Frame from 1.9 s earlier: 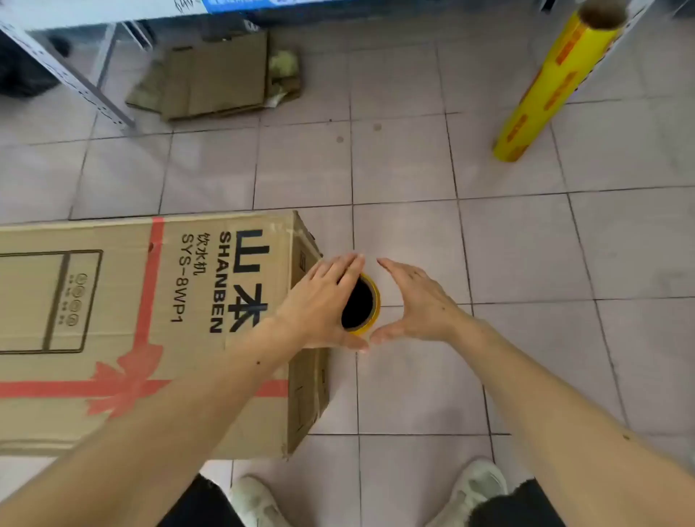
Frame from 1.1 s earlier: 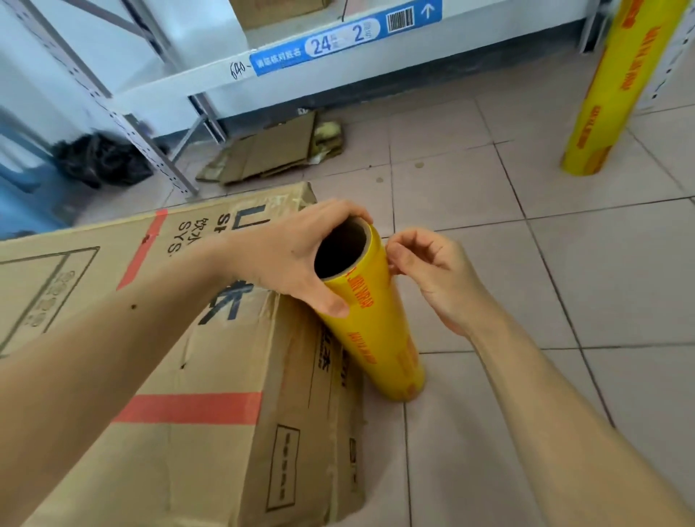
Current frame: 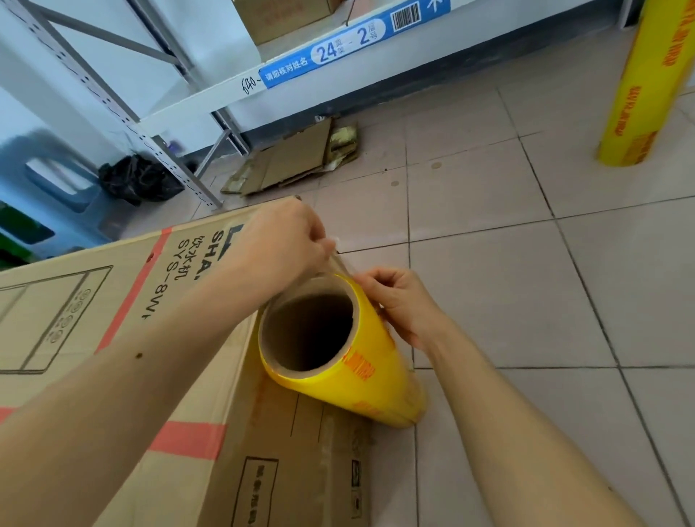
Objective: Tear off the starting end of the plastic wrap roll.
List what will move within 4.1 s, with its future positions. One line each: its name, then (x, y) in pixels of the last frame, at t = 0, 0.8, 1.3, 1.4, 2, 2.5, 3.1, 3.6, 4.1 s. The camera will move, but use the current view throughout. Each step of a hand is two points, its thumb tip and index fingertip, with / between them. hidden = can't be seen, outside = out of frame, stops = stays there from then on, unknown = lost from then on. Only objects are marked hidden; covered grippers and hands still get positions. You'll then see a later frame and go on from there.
yellow plastic wrap roll: (342, 350) (333, 319) (333, 317) (334, 320) (314, 328) (306, 336) (293, 343) stops
left hand: (337, 234)/(330, 253) (313, 198)/(305, 206) (320, 228)/(327, 227) (326, 234)/(327, 226) (345, 261)/(312, 230) (344, 251)/(315, 231) (353, 287)/(330, 275) (353, 283)/(332, 276) (354, 298)/(329, 278)
right hand: (352, 278)/(350, 289) (321, 249)/(328, 256) (322, 250)/(333, 260) (339, 257)/(337, 270) (331, 275)/(350, 284) (355, 308)/(359, 311) (359, 315)/(364, 317) (360, 310)/(366, 314) (366, 308)/(371, 331)

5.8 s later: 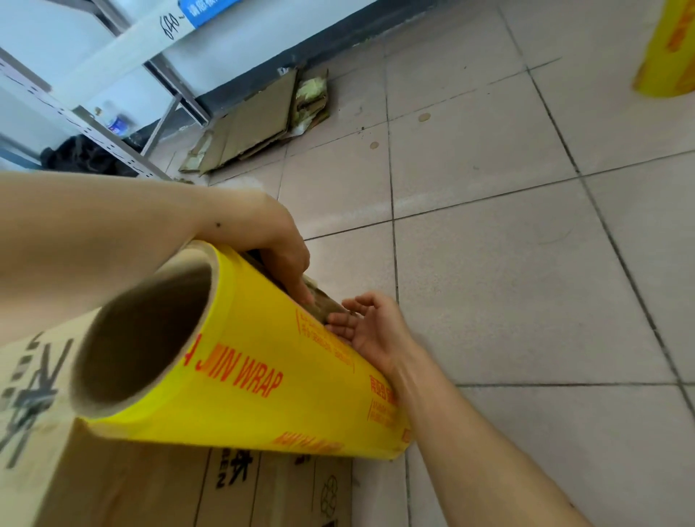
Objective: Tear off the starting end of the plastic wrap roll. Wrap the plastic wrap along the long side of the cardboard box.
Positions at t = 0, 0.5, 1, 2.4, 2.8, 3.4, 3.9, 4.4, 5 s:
yellow plastic wrap roll: (244, 364) (291, 371) (278, 504) outside outside outside outside outside outside
right hand: (351, 304)/(343, 308) (374, 345)/(343, 362) (331, 394)/(368, 455) outside unknown

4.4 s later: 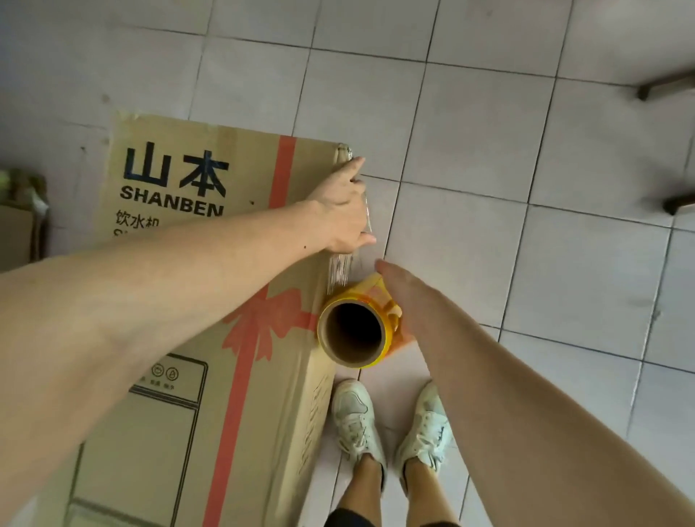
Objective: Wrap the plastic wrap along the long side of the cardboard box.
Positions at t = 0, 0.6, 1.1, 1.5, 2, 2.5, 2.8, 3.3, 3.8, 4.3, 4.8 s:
yellow plastic wrap roll: (361, 323) (345, 383) (340, 401) (335, 452) (328, 454) (325, 505) (323, 524) (314, 516) outside outside outside
left hand: (374, 243)/(347, 226) (363, 242)/(328, 220) (359, 285)/(319, 261) (361, 298)/(327, 262) (342, 363)/(329, 337) (339, 359)/(324, 326) (346, 396)/(328, 350) (325, 437)/(327, 389) (318, 427)/(318, 377) (315, 515)/(302, 442) (308, 497)/(299, 449)
right hand: (374, 264)/(378, 291) (374, 390)/(342, 405) (346, 356)/(360, 399) (362, 464)/(322, 474) (363, 435)/(357, 431) (344, 505)/(326, 513) outside (349, 486)/(341, 484) outside outside outside

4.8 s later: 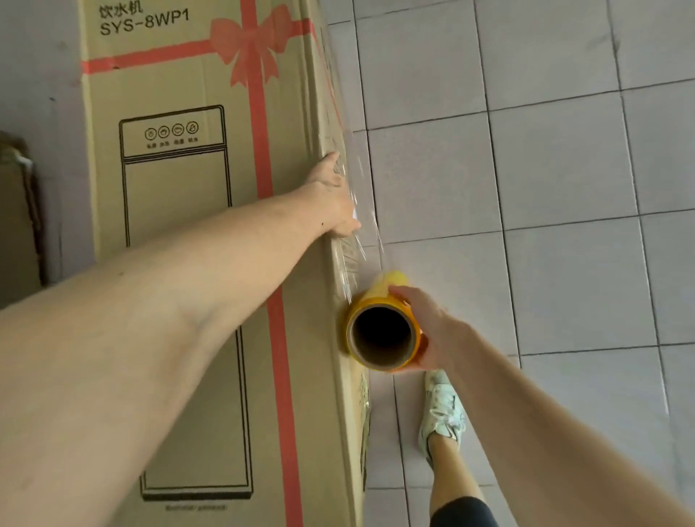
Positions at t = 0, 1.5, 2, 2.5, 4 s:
yellow plastic wrap roll: (384, 323) (393, 431) (392, 455) (398, 507) outside
left hand: (358, 220)/(337, 205) (369, 300)/(350, 268) (348, 346)/(333, 325) (365, 336)/(348, 312) outside/(366, 470)
right hand: (385, 288)/(385, 321) (412, 437)/(407, 434) (371, 412)/(391, 436) (427, 512)/(420, 501) outside

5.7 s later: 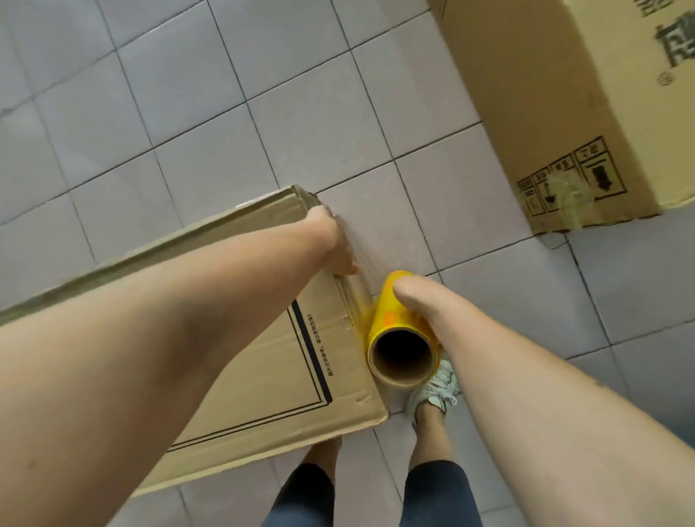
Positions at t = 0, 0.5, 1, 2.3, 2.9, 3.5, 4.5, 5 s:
yellow plastic wrap roll: (402, 329) (428, 391) (411, 435) (318, 448) (275, 466) (210, 491) (161, 495) (146, 509)
right hand: (399, 285)/(403, 292) (430, 372)/(420, 414) (434, 431)/(427, 445) (363, 425)/(343, 421) (300, 507)/(304, 485) (227, 507)/(206, 482) (167, 519)/(154, 494) (183, 513)/(163, 513)

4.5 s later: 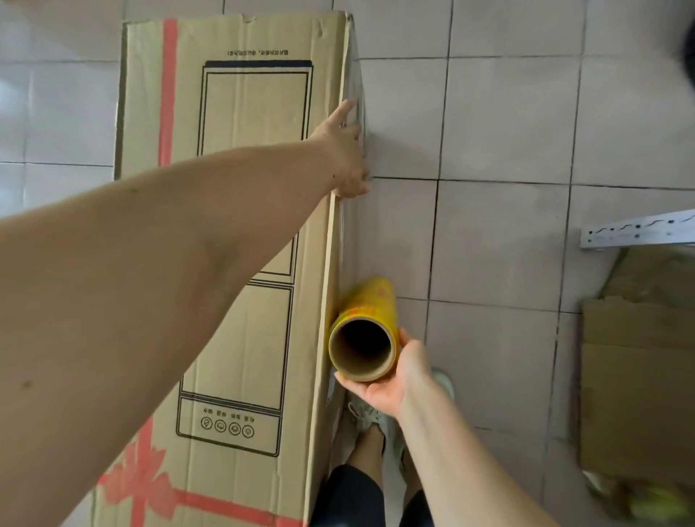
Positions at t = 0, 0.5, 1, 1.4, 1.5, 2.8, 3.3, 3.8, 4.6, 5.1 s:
yellow plastic wrap roll: (365, 330) (365, 342) (361, 407) (359, 401) (357, 407) (354, 480) outside outside outside outside
left hand: (365, 191)/(356, 173) (359, 253)/(344, 225) (359, 250)/(350, 218) (350, 321)/(341, 286) (351, 318)/(342, 287) (352, 403)/(337, 356) (347, 410)/(336, 356) (347, 460)/(329, 405) (340, 471)/(346, 423) (336, 525)/(330, 467)
right hand: (390, 333)/(362, 341) (384, 300)/(379, 328) (384, 407)/(349, 416) (399, 398)/(382, 387) (394, 381)/(379, 398) (354, 436)/(365, 440) outside (373, 520)/(374, 514) outside outside

